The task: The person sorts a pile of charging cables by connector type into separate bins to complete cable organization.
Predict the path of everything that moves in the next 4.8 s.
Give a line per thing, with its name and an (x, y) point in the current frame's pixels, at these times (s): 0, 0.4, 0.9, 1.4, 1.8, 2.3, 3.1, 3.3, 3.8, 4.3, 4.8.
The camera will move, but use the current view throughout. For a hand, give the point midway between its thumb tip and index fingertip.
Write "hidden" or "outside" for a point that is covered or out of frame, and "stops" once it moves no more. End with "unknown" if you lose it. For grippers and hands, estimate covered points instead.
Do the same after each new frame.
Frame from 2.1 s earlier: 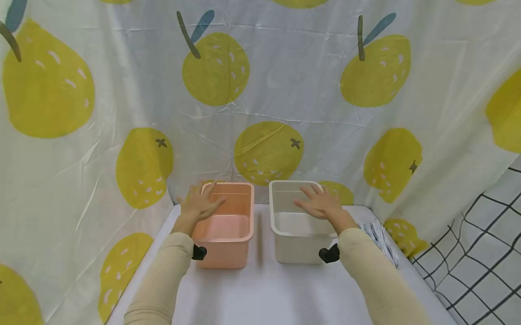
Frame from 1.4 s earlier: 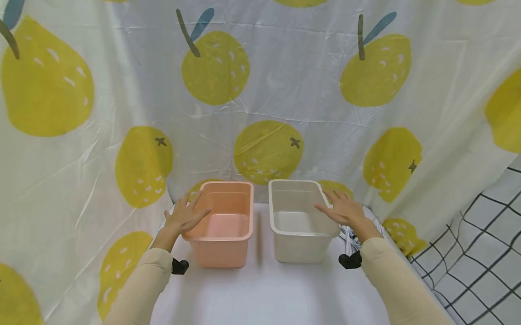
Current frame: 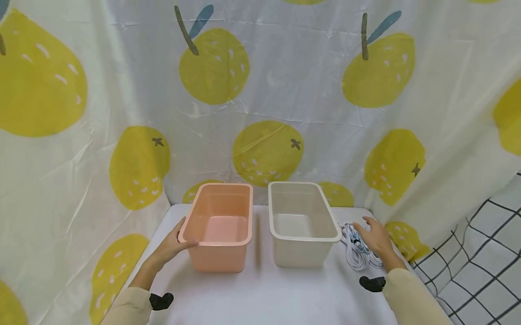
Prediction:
white coiled cable with black strap: (355, 238) (355, 238) (355, 238) (357, 241) (359, 241) (362, 238) (356, 209) (351, 205) (331, 195) (313, 190) (299, 188)
right hand: (366, 221) (368, 236) (368, 249) (369, 250) (370, 245) (372, 243) (368, 217) (362, 210) (342, 199) (324, 195) (309, 193)

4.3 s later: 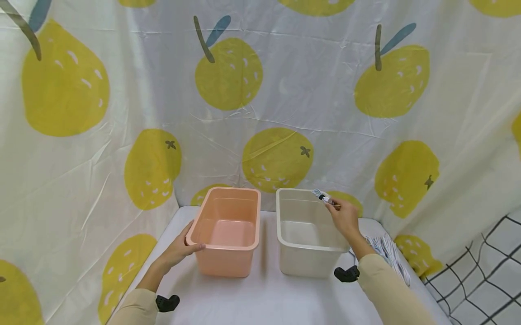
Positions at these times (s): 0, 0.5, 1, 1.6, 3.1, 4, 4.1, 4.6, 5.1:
white coiled cable with black strap: (322, 197) (308, 195) (290, 193) (273, 194) (243, 207) (240, 235) stops
right hand: (333, 203) (318, 200) (299, 200) (281, 198) (252, 196) (259, 199) (261, 198) (266, 199) (282, 200)

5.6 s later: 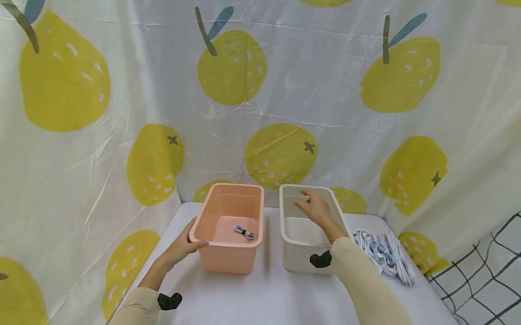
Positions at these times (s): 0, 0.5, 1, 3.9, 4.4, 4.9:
right hand: (303, 196) (326, 195) (340, 196) (385, 264) (391, 261) (393, 255)

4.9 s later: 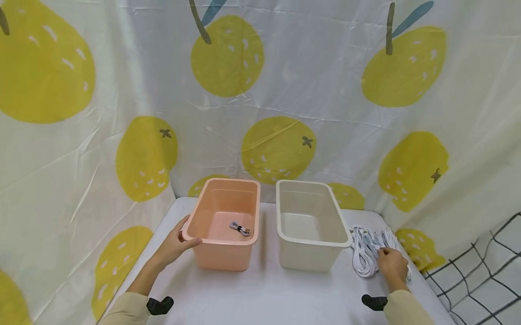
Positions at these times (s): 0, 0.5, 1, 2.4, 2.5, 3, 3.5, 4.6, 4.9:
small pale blue-white coiled cable: (374, 245) (375, 239) (375, 231) (339, 199) (336, 198) (318, 189) (296, 189) (257, 192) (250, 190)
right hand: (391, 253) (392, 247) (392, 237) (356, 202) (352, 201) (332, 195) (309, 193) (269, 195) (261, 191)

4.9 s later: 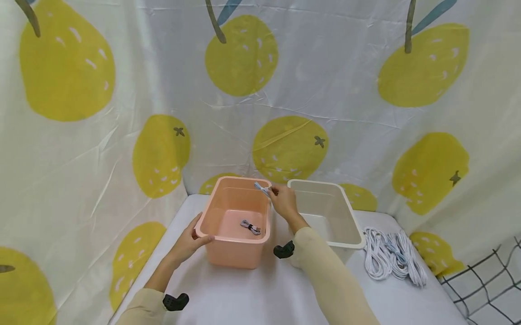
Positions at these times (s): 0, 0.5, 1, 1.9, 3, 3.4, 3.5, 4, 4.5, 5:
small pale blue-white coiled cable: (262, 189) (232, 213) stops
right hand: (272, 191) (271, 191) (274, 191) (292, 188) (332, 192) (344, 194) (347, 195) (363, 199) (379, 208) (401, 230)

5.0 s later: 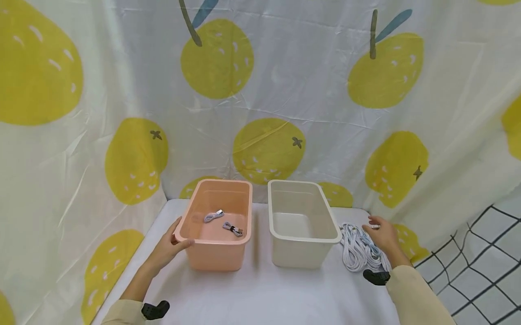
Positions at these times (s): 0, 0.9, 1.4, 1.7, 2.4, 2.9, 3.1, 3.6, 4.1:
small white cable with light blue ends: (370, 248) (370, 248) (369, 244) (367, 244) (375, 241) (376, 241) (377, 241) (377, 233) (372, 227)
right hand: (373, 222) (385, 247) (382, 252) (380, 254) (388, 246) (391, 247) (392, 245) (391, 237) (388, 231)

